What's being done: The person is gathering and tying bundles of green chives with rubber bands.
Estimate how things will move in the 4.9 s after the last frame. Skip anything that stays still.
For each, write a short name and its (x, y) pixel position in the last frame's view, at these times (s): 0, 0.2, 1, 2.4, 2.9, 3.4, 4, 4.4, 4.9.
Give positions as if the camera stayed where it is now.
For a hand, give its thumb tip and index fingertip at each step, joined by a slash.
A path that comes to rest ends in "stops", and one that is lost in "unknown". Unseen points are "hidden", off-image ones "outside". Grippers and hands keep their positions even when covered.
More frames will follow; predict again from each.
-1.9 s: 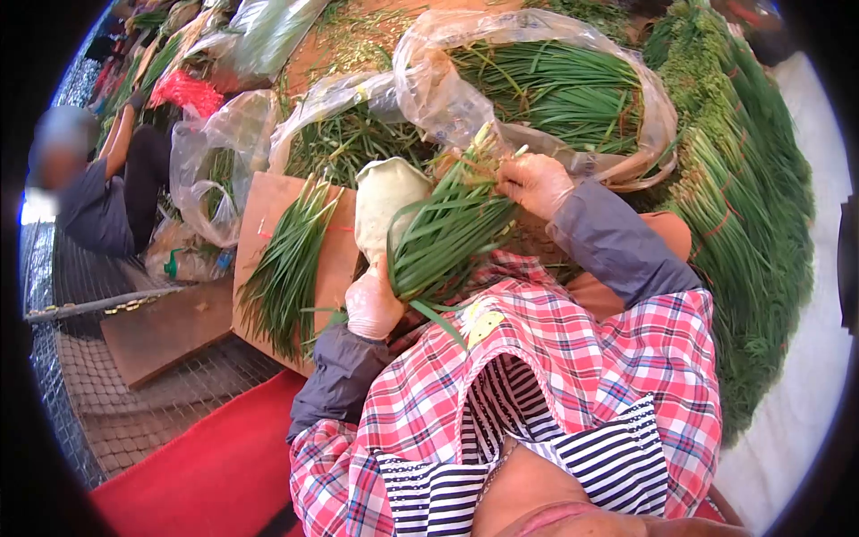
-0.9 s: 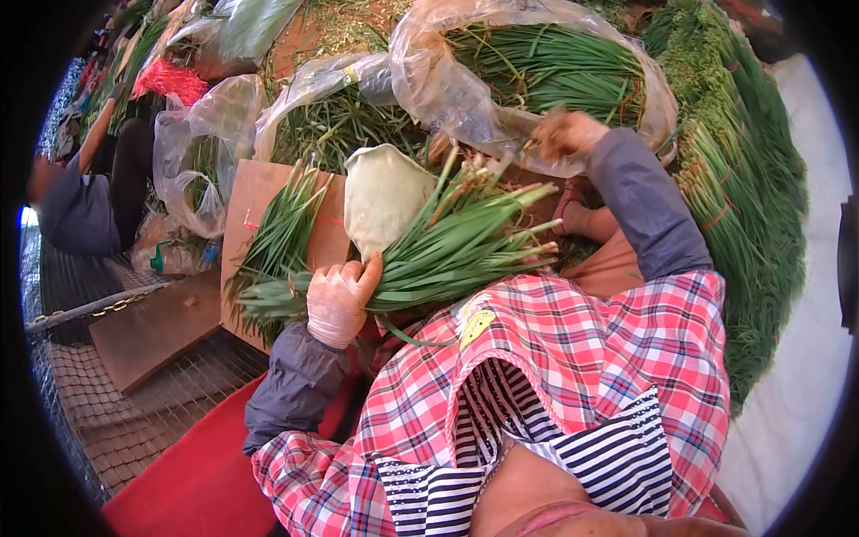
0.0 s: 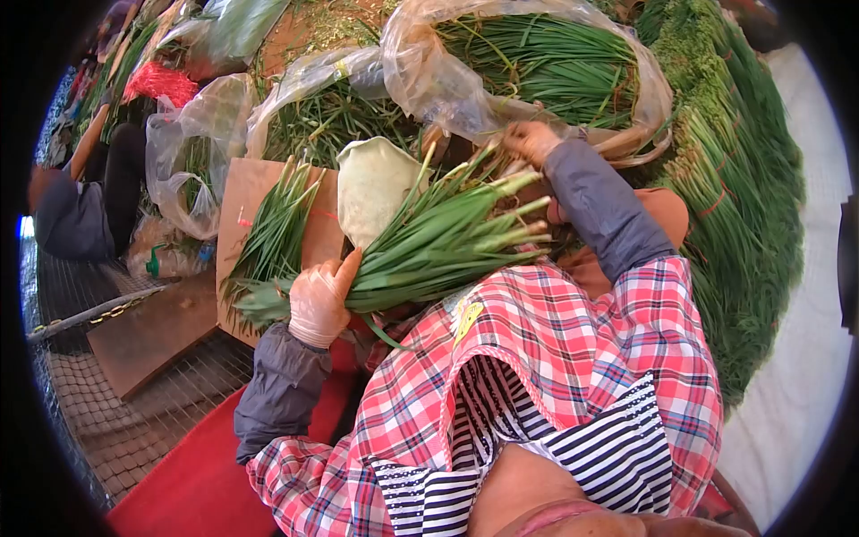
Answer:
bunch of green chives: (429, 242) (407, 227) (408, 195) (384, 210) (386, 215) (387, 204) (396, 208) (393, 209) (412, 148)
left hand: (345, 295)/(356, 253) (364, 304)/(349, 260) (380, 287)/(380, 254) (359, 295)/(354, 266) (362, 306)/(363, 279) (386, 287)/(392, 262) (384, 295)/(384, 271) (376, 295)/(385, 293) (417, 270)/(420, 237)
right hand: (504, 141)/(505, 138) (566, 116)/(574, 121) (493, 137)/(491, 125) (569, 118)/(571, 125) (488, 165)/(477, 151) (445, 264)/(415, 226) (582, 70)/(572, 69) (568, 162)/(562, 143) (503, 151)/(447, 145)

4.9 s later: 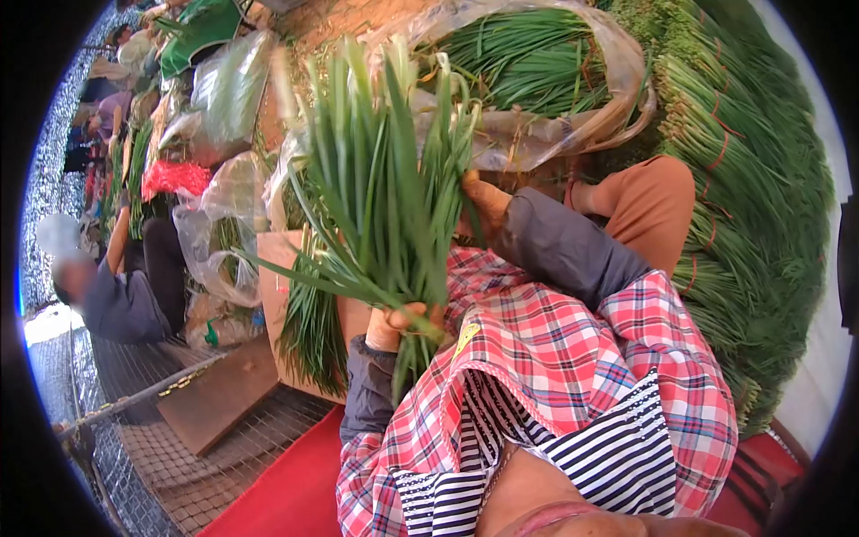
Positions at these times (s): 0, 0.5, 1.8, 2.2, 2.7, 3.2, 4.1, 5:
bunch of green chives: (389, 201) (435, 202) (393, 253) (414, 232) (401, 237) stops
left hand: (420, 308)/(421, 277) (454, 294)/(454, 262) (392, 328)/(393, 295) (402, 318)/(400, 289) (401, 318)/(394, 292) (397, 317)/(393, 297) (396, 317)/(393, 299) (408, 319)/(392, 286)
right hand: (456, 186)/(412, 192) (456, 188)/(445, 185) (481, 196)/(478, 191) (509, 119)/(509, 120) (564, 89)/(561, 86) (492, 209)/(482, 182) (508, 233)/(507, 220) (535, 182)/(526, 165)

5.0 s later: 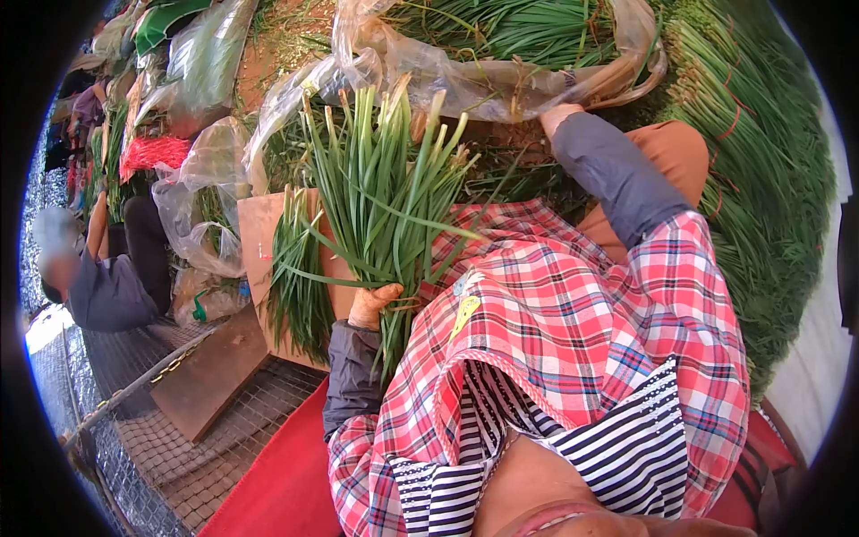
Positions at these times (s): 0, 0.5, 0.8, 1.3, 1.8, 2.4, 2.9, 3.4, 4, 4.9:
left hand: (400, 286)/(382, 249) (396, 289)/(381, 248) (371, 293)/(365, 258) (396, 278)/(371, 248) (380, 292)/(378, 269) (381, 292)/(377, 265) (382, 288)/(376, 260) (379, 294)/(372, 264) (383, 290)/(378, 265) (385, 288)/(374, 256)
right hand: (535, 137)/(525, 119) (478, 198)/(462, 177) (469, 196)/(451, 182) (449, 163)/(444, 153) (484, 120)/(483, 113) (455, 157)/(449, 145) (470, 162)/(462, 151) (533, 125)/(519, 112) (539, 124)/(534, 113) (496, 125)/(487, 109)

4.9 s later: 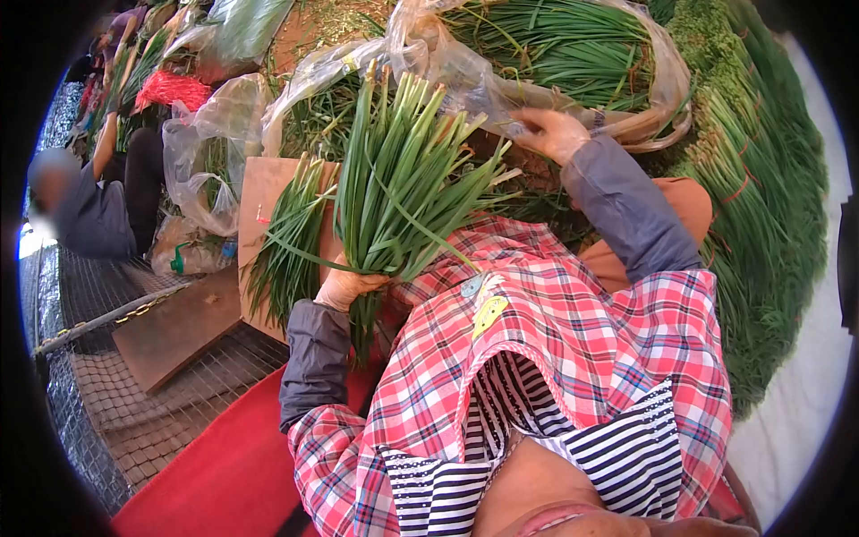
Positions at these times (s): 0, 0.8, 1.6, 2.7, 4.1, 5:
bunch of green chives: (400, 188) (397, 186) (396, 192) (399, 191) (410, 194) (423, 210)
left hand: (385, 275)/(380, 242) (381, 279)/(383, 258) (390, 278)/(386, 259) (393, 277)/(382, 235) (395, 275)/(381, 243) (371, 274)/(354, 250)
right hand: (528, 144)/(522, 127) (500, 146)/(498, 137) (566, 144)/(541, 145) (488, 239)/(480, 226) (548, 99)/(549, 89) (482, 163)/(472, 153)

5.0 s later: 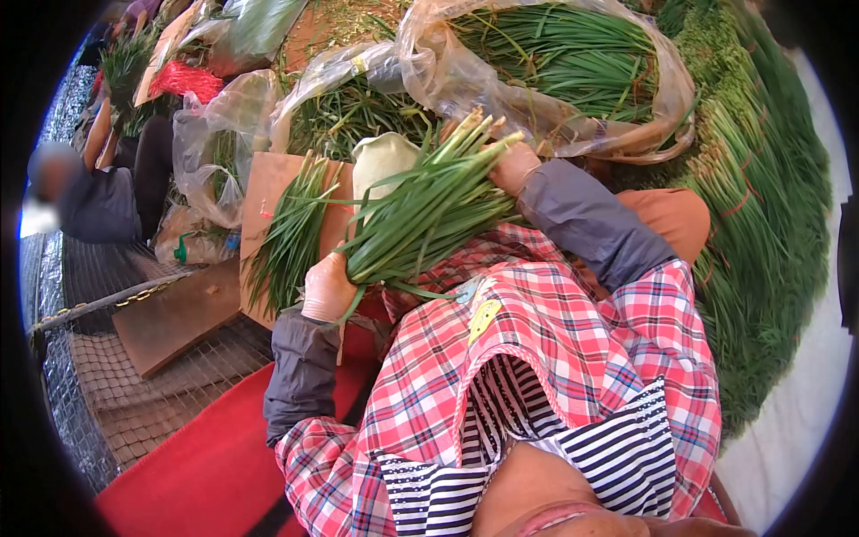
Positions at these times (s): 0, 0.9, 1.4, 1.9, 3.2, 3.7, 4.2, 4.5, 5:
bunch of green chives: (423, 212) (431, 216) (424, 219) (429, 217) (423, 235) (427, 232) (433, 232) (440, 224) (426, 223)
left hand: (369, 272)/(354, 248) (377, 285)/(364, 250) (371, 280)/(363, 244) (363, 281)/(364, 237) (363, 286)/(371, 239) (366, 283)/(377, 231) (375, 280)/(386, 231) (378, 279)/(387, 227) (385, 292)/(368, 253)
right hand: (484, 169)/(475, 158) (519, 172)/(512, 157) (503, 197)/(509, 176) (531, 187)/(535, 178) (480, 140)/(484, 130) (472, 125)/(475, 119) (462, 134)/(472, 120) (482, 119)/(488, 107) (591, 88)/(604, 89)

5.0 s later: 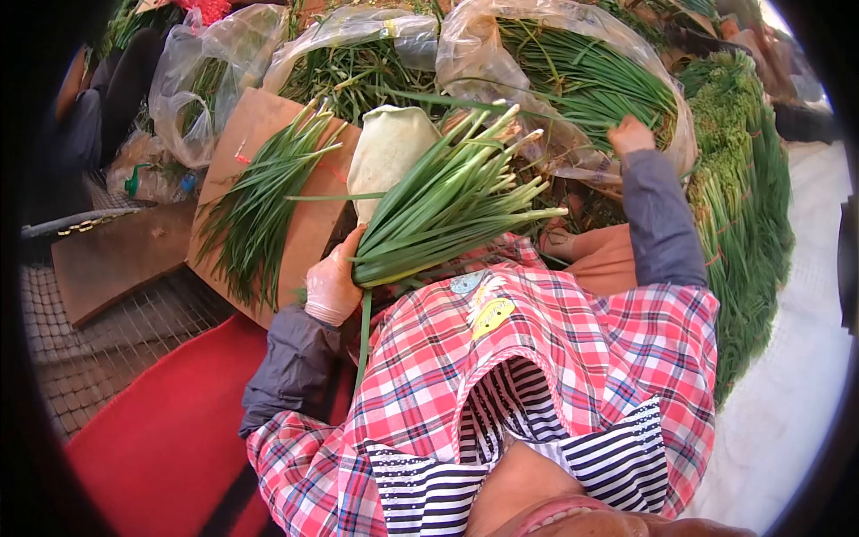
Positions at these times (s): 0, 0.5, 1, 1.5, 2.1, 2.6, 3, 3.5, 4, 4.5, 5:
bunch of green chives: (432, 208) (430, 195) (442, 193) (448, 196) (445, 204) (440, 199) (436, 207) (420, 196) (423, 200) (418, 199) (416, 196)
left hand: (369, 271)/(363, 225) (371, 258)/(358, 217) (358, 244)/(366, 199) (356, 253)/(378, 197) (363, 250)/(366, 192) (371, 245)/(370, 203) (362, 257)/(366, 210) (364, 267)/(365, 233) (361, 267)/(365, 229) (359, 269)/(359, 226) (362, 266)/(358, 227)
right hand: (611, 126)/(620, 131) (590, 126)/(581, 134) (517, 132)/(511, 132) (553, 129)/(554, 125) (519, 142)/(523, 146) (509, 149)/(500, 125) (523, 149)/(524, 143) (524, 127)/(507, 114) (504, 161)/(492, 142) (488, 160)/(484, 150) (572, 128)/(568, 136)

